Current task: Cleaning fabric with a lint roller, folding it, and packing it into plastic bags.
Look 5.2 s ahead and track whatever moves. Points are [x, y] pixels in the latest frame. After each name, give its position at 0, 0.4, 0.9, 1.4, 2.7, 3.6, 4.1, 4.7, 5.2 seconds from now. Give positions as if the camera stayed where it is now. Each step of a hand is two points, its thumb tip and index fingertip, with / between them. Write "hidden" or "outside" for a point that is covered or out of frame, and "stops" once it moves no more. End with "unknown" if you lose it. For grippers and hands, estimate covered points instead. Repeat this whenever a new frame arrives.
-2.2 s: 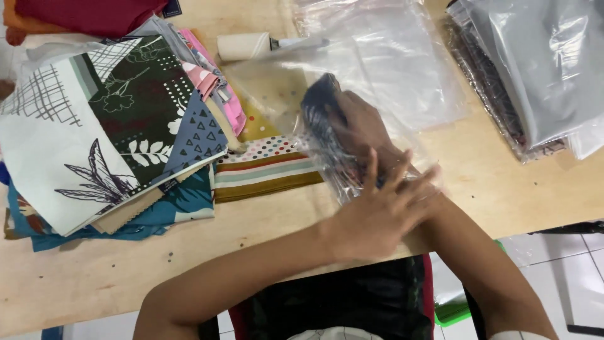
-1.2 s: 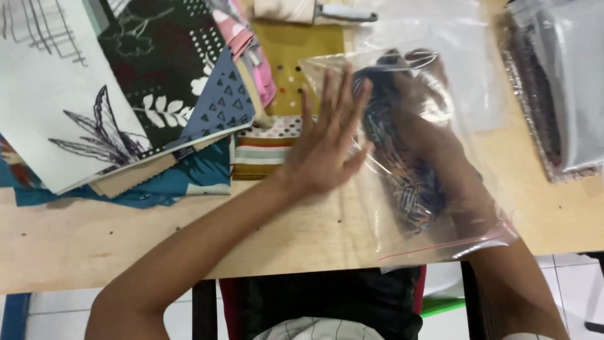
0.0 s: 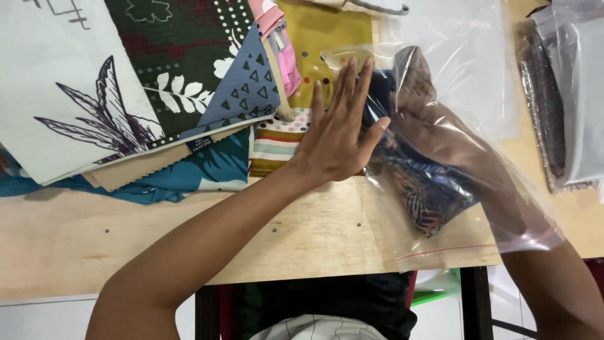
blue leaf-print fabric: [415, 156] [416, 146] [407, 146] [410, 130] [428, 156] [409, 124] [410, 115] [408, 117] [415, 117]
clear zip bag with red seal line: [436, 156] [442, 157] [437, 165] [428, 160] [441, 172] [430, 148] [425, 141] [421, 135] [431, 132]
left hand: [388, 118]/[367, 61] [392, 121]/[378, 62] [387, 118]/[383, 82] [376, 126]/[367, 93] [390, 115]/[384, 78] [440, 248]/[492, 245] [411, 263]/[477, 245] [450, 251]/[461, 236] [445, 251]/[429, 245]
right hand: [397, 111]/[388, 107] [387, 146]/[365, 127] [424, 83]/[409, 83] [400, 108]/[416, 102] [410, 205]/[397, 190] [405, 145]/[405, 106] [406, 144]/[397, 142] [407, 187]/[403, 142] [469, 171]/[421, 143]

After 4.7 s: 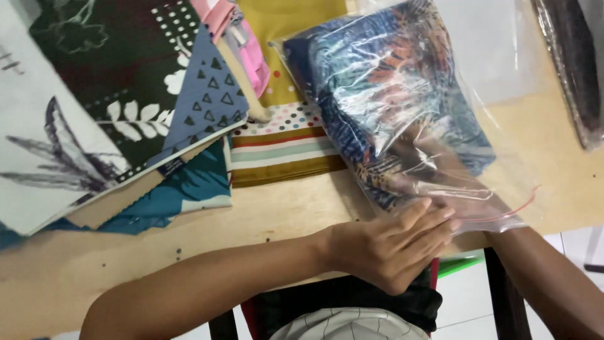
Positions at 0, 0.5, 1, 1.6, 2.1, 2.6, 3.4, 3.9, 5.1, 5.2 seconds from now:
blue leaf-print fabric: [385, 102] [399, 97] [414, 91] [427, 91] [397, 92] [398, 114] [433, 99] [440, 96] [426, 99] [433, 100]
clear zip bag with red seal line: [401, 123] [411, 117] [421, 115] [424, 117] [408, 115] [411, 134] [436, 121] [440, 118] [431, 121] [440, 122]
left hand: [445, 254]/[457, 236] [437, 258]/[423, 248] [435, 245]/[425, 235] [438, 261]/[440, 245] [432, 258]/[432, 242] [337, 98]/[350, 61] [340, 92]/[324, 49] [358, 114]/[378, 84] [370, 115]/[377, 69] [376, 117]/[383, 55]
right hand: [395, 182]/[383, 132] [462, 158]/[406, 129] [437, 158]/[431, 127] [406, 217]/[404, 145] [383, 188]/[359, 155] [381, 229]/[360, 180] [424, 217]/[407, 176] [458, 216]/[444, 173] [437, 175]/[469, 101] [439, 172]/[473, 109]

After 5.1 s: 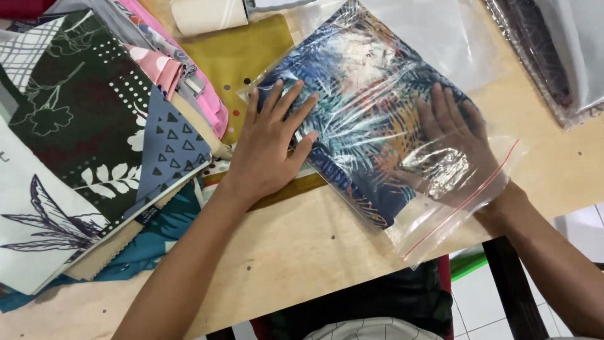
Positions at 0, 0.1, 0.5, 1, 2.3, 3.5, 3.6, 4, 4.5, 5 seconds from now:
blue leaf-print fabric: [363, 113] [369, 113] [366, 113] [343, 112] [346, 97] stops
clear zip bag with red seal line: [379, 130] [386, 130] [383, 130] [364, 132] [366, 121] [354, 116] [356, 115] [355, 115] [358, 120] [355, 124]
left hand: [319, 135]/[317, 92] [325, 135]/[315, 81] [324, 138]/[317, 84] [369, 226]/[398, 197] [356, 241]/[368, 235] [347, 228]/[345, 231] [356, 234]/[351, 222] [345, 224]/[342, 226] [354, 237]/[349, 230] [348, 226]/[341, 230]
right hand: [397, 180]/[415, 104] [399, 177]/[419, 112] [431, 139]/[428, 103] [376, 195]/[357, 153] [395, 234]/[389, 201] [374, 224]/[369, 219] [371, 227]/[371, 221] [378, 226]/[377, 222] [377, 230]/[375, 223] [376, 228]/[375, 216]

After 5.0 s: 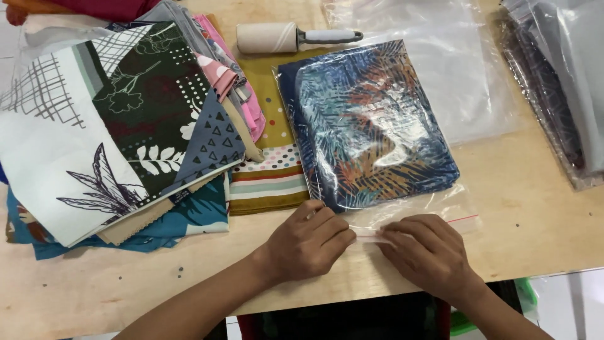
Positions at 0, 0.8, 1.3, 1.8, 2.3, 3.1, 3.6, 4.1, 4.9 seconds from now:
left hand: [355, 232]/[348, 236] [354, 237]/[357, 228] [350, 229]/[343, 228] [340, 223]/[358, 167] [370, 161]/[395, 123] [380, 247]/[376, 245] [393, 220]/[388, 222] [357, 153]/[381, 148] [392, 201]/[424, 168]
right hand: [380, 241]/[380, 230] [386, 238]/[379, 231] [395, 233]/[396, 229] [384, 246]/[388, 218] [407, 252]/[403, 231] [407, 249]/[401, 245] [413, 249]/[401, 249] [413, 251]/[396, 251] [392, 274]/[373, 252]

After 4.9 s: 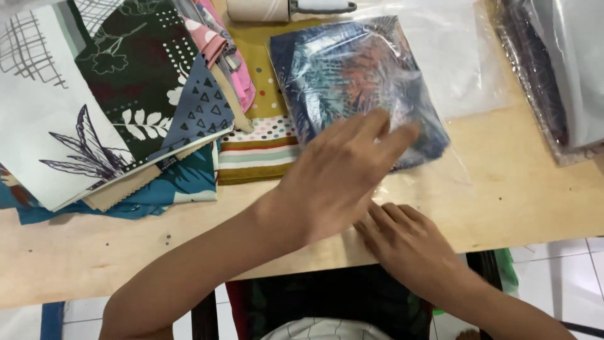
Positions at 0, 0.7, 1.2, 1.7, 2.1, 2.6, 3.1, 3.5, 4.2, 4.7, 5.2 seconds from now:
blue leaf-print fabric: [355, 99] [355, 99] [355, 99] [355, 99] [355, 99] [354, 111] stops
clear zip bag with red seal line: [361, 113] [358, 127] [358, 127] [358, 127] [358, 127] [360, 134] [363, 130] stops
left hand: [377, 154]/[407, 119] [339, 76]/[342, 27] [364, 93]/[350, 41] [375, 162]/[371, 108] [367, 211]/[384, 204] [351, 241]/[348, 229] [344, 230]/[341, 212] [339, 212]/[334, 220] [337, 215]/[336, 208] [338, 204]/[331, 209] [340, 198]/[332, 205]
right hand: [377, 238]/[359, 216] [358, 65]/[347, 27] [367, 95]/[361, 62] [386, 138]/[390, 95] [399, 154]/[405, 134] [374, 238]/[375, 216] [360, 219]/[360, 213] [359, 219]/[358, 216] [364, 217]/[361, 213] [373, 211]/[368, 202] [373, 212]/[372, 198]

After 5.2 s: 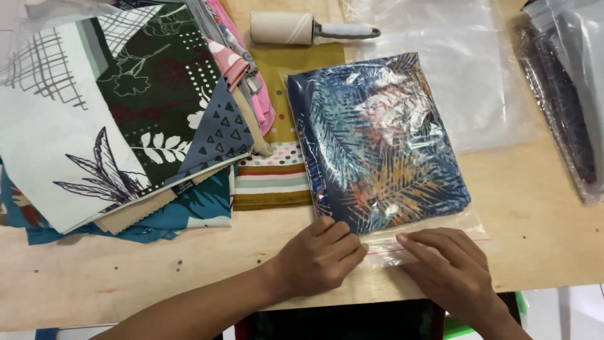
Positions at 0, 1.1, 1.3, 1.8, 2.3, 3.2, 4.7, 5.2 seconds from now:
clear zip bag with red seal line: [383, 161] [380, 158] [381, 159] [380, 153] [376, 151] [373, 147] [376, 145] [385, 149]
left hand: [367, 245]/[357, 249] [357, 242]/[350, 248] [355, 241]/[353, 243] [354, 237]/[358, 236] [356, 234]/[355, 230] [350, 229]/[347, 227] [344, 224]/[352, 223] [369, 249]/[359, 249]
right hand: [399, 258]/[399, 244] [419, 244]/[422, 242] [437, 239]/[437, 237] [450, 237]/[461, 229] [445, 243]/[456, 228] [456, 233]/[468, 217] [465, 227]/[473, 216] [502, 213]/[498, 208]

